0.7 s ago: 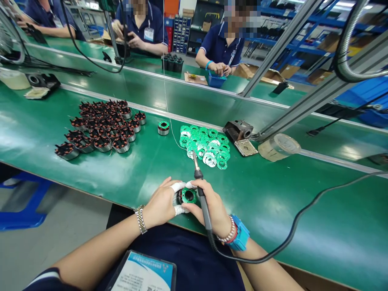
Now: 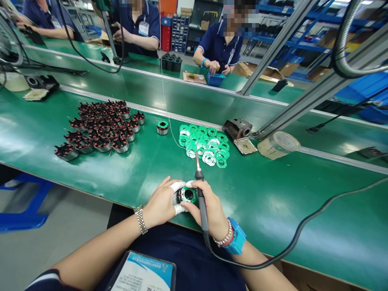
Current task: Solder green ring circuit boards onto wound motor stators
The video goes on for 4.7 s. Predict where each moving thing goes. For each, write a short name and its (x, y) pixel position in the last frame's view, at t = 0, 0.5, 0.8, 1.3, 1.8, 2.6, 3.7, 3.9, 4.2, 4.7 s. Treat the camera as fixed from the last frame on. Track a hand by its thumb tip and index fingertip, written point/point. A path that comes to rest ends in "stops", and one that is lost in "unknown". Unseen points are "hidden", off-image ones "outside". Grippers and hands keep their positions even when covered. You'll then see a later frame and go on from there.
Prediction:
soldering iron: (202, 204) (203, 205) (203, 206) (207, 206) (218, 205) (231, 220) (249, 229) (222, 218) (219, 216) (216, 220)
wound motor stator: (185, 196) (184, 196) (185, 196) (189, 199) (190, 204) (192, 206) (193, 205) (193, 206) (194, 205) (196, 204)
green ring circuit board: (189, 195) (188, 195) (189, 195) (191, 196) (191, 201) (193, 203) (193, 203) (193, 203) (194, 202) (197, 198)
left hand: (186, 204)/(189, 184) (187, 204)/(188, 184) (186, 203)/(188, 184) (179, 199)/(181, 192) (185, 191)/(182, 190) (191, 194)/(184, 197) (189, 195)/(184, 198) (189, 195)/(184, 198) (184, 211)/(189, 211) (187, 214)/(184, 213)
right hand: (184, 201)/(189, 184) (185, 199)/(191, 185) (185, 200)/(190, 186) (187, 203)/(190, 188) (193, 196)/(196, 182) (208, 201)/(205, 194) (222, 211)/(218, 202) (202, 211)/(200, 199) (200, 209)/(199, 195) (199, 211)/(196, 203)

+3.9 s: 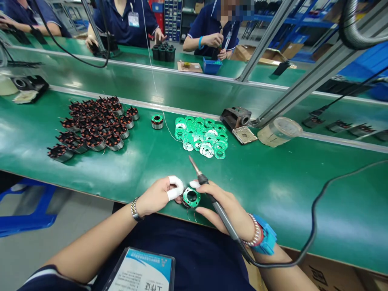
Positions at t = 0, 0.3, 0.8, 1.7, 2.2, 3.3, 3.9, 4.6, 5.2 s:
soldering iron: (219, 210) (217, 208) (213, 212) (202, 211) (241, 219) (238, 219) (213, 204) (205, 213) (225, 218)
wound motor stator: (190, 199) (191, 198) (193, 197) (182, 199) (187, 198) (187, 197) (189, 198) (188, 205) (189, 201)
green ring circuit board: (192, 196) (192, 195) (193, 192) (184, 195) (189, 195) (189, 194) (190, 195) (188, 203) (190, 198)
left hand: (186, 188)/(182, 192) (182, 205)/(187, 204) (185, 207)/(182, 206) (184, 195)/(181, 197) (182, 190)/(178, 192) (180, 191)/(178, 192) (177, 203)/(183, 201) (188, 202)/(188, 198) (184, 195)/(180, 195)
right hand: (200, 203)/(197, 192) (197, 202)/(195, 188) (196, 204)/(192, 196) (189, 196)/(187, 191) (217, 205)/(207, 201) (216, 205)/(208, 197) (193, 202)/(189, 187) (190, 197)/(183, 193) (202, 198)/(201, 195)

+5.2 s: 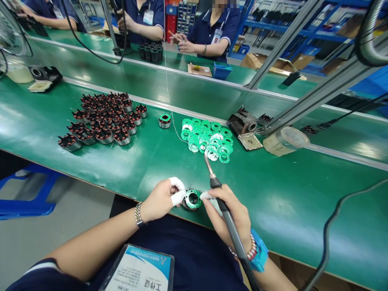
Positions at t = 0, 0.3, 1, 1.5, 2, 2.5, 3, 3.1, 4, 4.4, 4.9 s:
soldering iron: (229, 220) (247, 239) (243, 241) (209, 214) (209, 209) (208, 210) (209, 207) (211, 205) (215, 210) (215, 206) (211, 211)
left hand: (187, 194)/(183, 193) (186, 194)/(183, 193) (184, 193)/(183, 192) (187, 192)/(185, 187) (180, 196)/(183, 196) (181, 197)/(182, 196) (177, 203)/(187, 192) (178, 202)/(185, 192) (184, 198)/(186, 196) (178, 201)/(187, 191) (181, 197)/(189, 193)
right hand: (206, 198)/(206, 195) (222, 217)/(213, 209) (220, 218)/(210, 215) (191, 208)/(196, 191) (190, 206)/(192, 190) (190, 205)/(193, 190) (191, 202)/(194, 187) (192, 201)/(196, 185) (195, 206)/(198, 188) (194, 202)/(200, 184) (198, 205)/(197, 192)

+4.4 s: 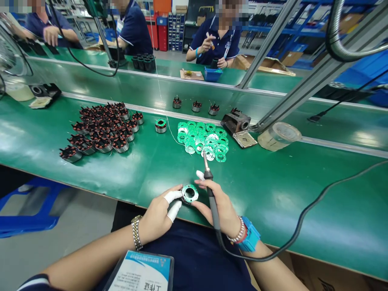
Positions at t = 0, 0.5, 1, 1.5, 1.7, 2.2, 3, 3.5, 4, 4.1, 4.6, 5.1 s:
soldering iron: (213, 205) (210, 209) (210, 211) (217, 196) (252, 171) (279, 151) (287, 145) (249, 159) (221, 169) (222, 175) (220, 200) (217, 193)
wound motor stator: (189, 196) (194, 200) (193, 200) (174, 170) (162, 123) (162, 102) (220, 97) (203, 101) stops
green ring circuit board: (190, 192) (195, 198) (193, 198) (175, 166) (163, 120) (163, 99) (220, 95) (203, 97) stops
stator with green ring board: (161, 126) (161, 126) (161, 126) (161, 126) (160, 133) (161, 111) (217, 105) (198, 106) stops
wound motor stator: (121, 145) (121, 145) (121, 145) (121, 145) (121, 145) hidden hidden hidden (115, 143) (121, 145) (155, 177) (169, 174)
green ring circuit board: hidden hidden hidden hidden hidden hidden hidden hidden hidden (215, 164) (209, 187) (204, 184)
left hand: (178, 203)/(186, 192) (180, 198)/(189, 194) (183, 194)/(186, 197) (176, 175)/(174, 149) (163, 142)/(165, 118) (164, 118)/(164, 98) (213, 111)/(220, 97) (149, 113)/(148, 109) (130, 150)/(131, 135) (131, 152)/(135, 138) (154, 186)/(152, 158) (167, 181)/(168, 159)
right hand: (194, 202)/(198, 184) (197, 205)/(195, 192) (193, 208)/(196, 193) (197, 191)/(203, 175) (234, 161)/(240, 152) (268, 137)/(268, 136) (274, 135)/(275, 133) unknown

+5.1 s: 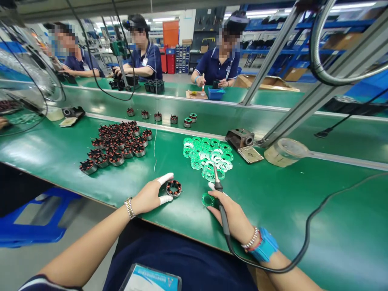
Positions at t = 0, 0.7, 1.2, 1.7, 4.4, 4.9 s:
soldering iron: (222, 210) (223, 217) (236, 224) (252, 223) hidden (303, 224)
wound motor stator: (174, 188) (180, 203) (182, 204) (187, 204) stops
left hand: (172, 195)/(174, 174) (183, 214)/(181, 193) (185, 215)/(188, 193) stops
right hand: (212, 203)/(208, 193) (207, 206)/(205, 199) (218, 208)/(213, 204) (226, 211)/(222, 210) unknown

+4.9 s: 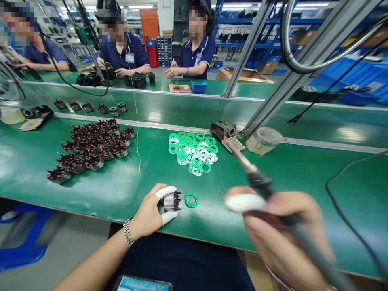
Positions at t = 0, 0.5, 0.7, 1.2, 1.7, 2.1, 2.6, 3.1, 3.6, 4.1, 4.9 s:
soldering iron: (282, 212) (230, 215) (229, 214) (204, 215) (198, 217) (197, 216) (193, 211) (193, 213) (202, 211) (187, 217) (228, 239)
wound motor stator: (172, 201) (181, 209) (181, 208) (178, 207) (179, 207) (179, 207) (178, 205) (176, 208) (176, 212) (173, 215) (178, 214)
green ring circuit board: (192, 199) (205, 207) (203, 205) (188, 207) (186, 208) (185, 207) (183, 203) (180, 206) (181, 209) (176, 211) (183, 213)
left hand: (175, 212)/(177, 189) (181, 220)/(184, 199) (184, 223)/(182, 197) (183, 218)/(183, 196) (181, 217)/(185, 198) (182, 216)/(183, 195) (178, 212)/(180, 192) (168, 210)/(169, 202) (173, 198)/(169, 194) (174, 201)/(172, 206) (176, 206)/(171, 210)
right hand: (236, 221)/(233, 208) (203, 204)/(209, 193) (202, 210)/(208, 192) (181, 217)/(187, 194) (177, 216)/(180, 199) (177, 213)/(178, 200) (175, 209)/(179, 196) (174, 216)/(176, 200) (181, 203)/(182, 193) (179, 204)/(173, 200) (204, 223)/(196, 222)

